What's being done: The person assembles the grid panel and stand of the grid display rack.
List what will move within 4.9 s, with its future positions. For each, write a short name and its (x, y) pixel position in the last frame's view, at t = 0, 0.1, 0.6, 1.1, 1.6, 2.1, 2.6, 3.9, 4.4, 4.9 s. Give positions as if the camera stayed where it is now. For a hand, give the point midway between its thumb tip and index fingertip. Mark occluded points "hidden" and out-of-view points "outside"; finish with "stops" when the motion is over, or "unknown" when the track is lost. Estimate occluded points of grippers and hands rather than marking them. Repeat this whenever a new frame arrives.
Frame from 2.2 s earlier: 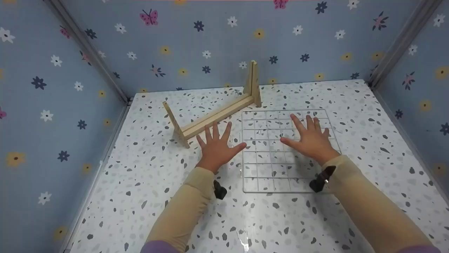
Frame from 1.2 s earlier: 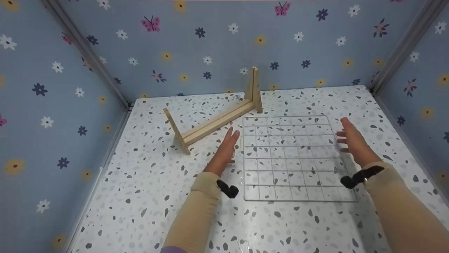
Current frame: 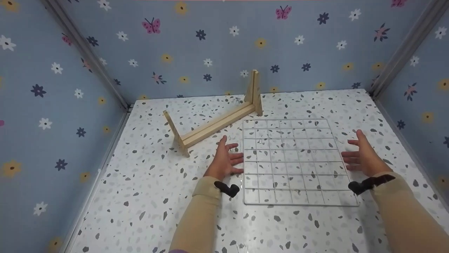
white wire grid panel: (294, 157) (294, 158) (294, 157) (289, 159) (293, 158) (294, 157) (295, 155) (298, 142) (300, 139) (300, 136)
left hand: (228, 137) (228, 137) (232, 141) (234, 142) (237, 142) (239, 147) (240, 145) (240, 134) (241, 132) (241, 128)
right hand: (347, 133) (348, 132) (347, 134) (347, 134) (341, 145) (342, 145) (337, 147) (344, 133) (346, 129) (346, 127)

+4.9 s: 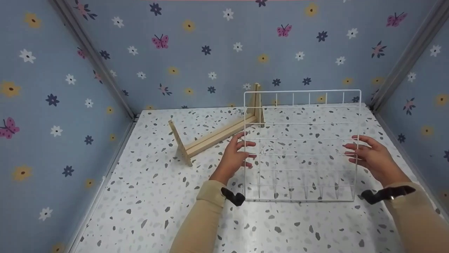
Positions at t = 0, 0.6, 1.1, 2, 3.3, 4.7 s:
white wire grid panel: (301, 148) (301, 143) (301, 144) (302, 142) (305, 139) (306, 140)
right hand: (346, 139) (347, 136) (349, 132) (352, 129) (356, 128) (320, 135)

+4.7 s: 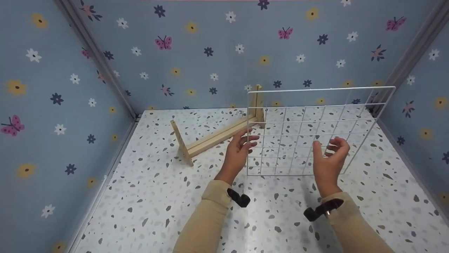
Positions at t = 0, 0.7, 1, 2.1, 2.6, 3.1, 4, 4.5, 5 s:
white wire grid panel: (306, 141) (306, 141) (307, 141) (307, 140) (318, 134) (326, 132) (333, 130) (335, 130) (335, 125)
left hand: (247, 132) (248, 132) (249, 133) (247, 134) (223, 127) (185, 114) (168, 118) (171, 122) (173, 122)
right hand: (320, 136) (301, 135) (300, 134) (298, 130) (309, 124) (318, 121) (326, 119) (328, 118) (328, 114)

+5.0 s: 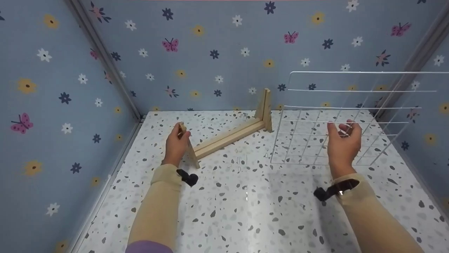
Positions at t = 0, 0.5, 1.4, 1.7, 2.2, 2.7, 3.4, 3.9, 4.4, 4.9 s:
white wire grid panel: (340, 129) (341, 119) (334, 99) (326, 91) (317, 80) (305, 73) (291, 70) (287, 71) (288, 73) (287, 76)
wooden rack stand: (230, 139) (241, 143) (270, 152) (272, 152) stops
left hand: (179, 123) (192, 124) (217, 127) stops
right hand: (333, 118) (335, 107) (325, 89) (320, 81) (309, 69) (296, 62) (282, 58) (277, 60) (278, 63) (277, 66)

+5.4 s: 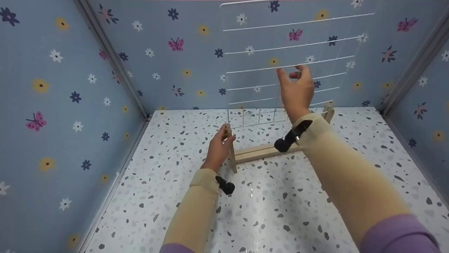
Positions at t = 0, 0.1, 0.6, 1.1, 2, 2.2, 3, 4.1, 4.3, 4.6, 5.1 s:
white wire grid panel: (292, 73) (292, 73) (293, 76) (291, 79) (288, 84) (288, 85) (290, 87) (291, 88) (289, 90) (289, 92) (287, 95)
right hand: (281, 64) (282, 64) (282, 67) (280, 69) (278, 74) (277, 75) (280, 77) (279, 79) (279, 81) (277, 83) (276, 87)

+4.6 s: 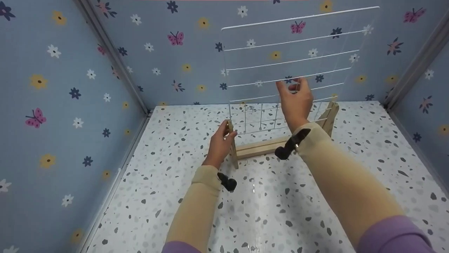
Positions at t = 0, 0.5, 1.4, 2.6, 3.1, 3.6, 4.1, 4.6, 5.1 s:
white wire grid panel: (291, 86) (290, 90) (290, 97) (287, 105) (286, 109) stops
right hand: (280, 77) (278, 81) (278, 88) (276, 98) (275, 103) (273, 105) (273, 105) (287, 105) (325, 97)

